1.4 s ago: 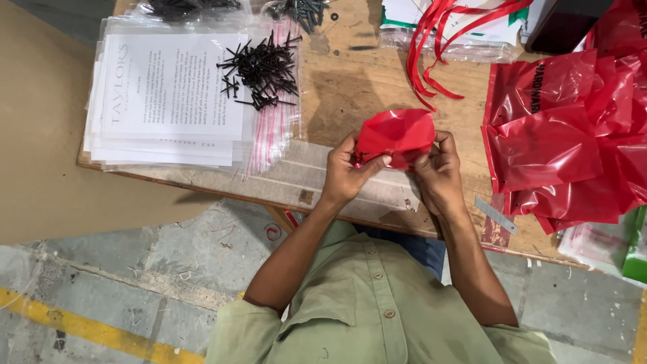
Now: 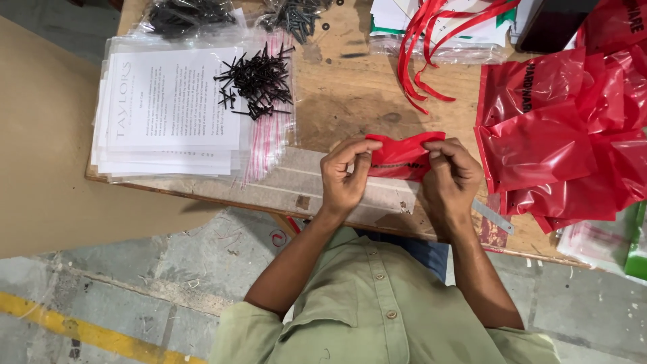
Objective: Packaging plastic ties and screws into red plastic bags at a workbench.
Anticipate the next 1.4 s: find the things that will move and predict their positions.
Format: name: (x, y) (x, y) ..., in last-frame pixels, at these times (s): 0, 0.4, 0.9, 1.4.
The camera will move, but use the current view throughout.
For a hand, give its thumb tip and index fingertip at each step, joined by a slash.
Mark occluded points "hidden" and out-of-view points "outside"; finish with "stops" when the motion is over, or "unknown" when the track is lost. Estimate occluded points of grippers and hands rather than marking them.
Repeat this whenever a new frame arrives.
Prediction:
left hand: (369, 153)/(376, 143) (379, 153)/(374, 137) (382, 154)/(375, 149) (373, 160)/(381, 150)

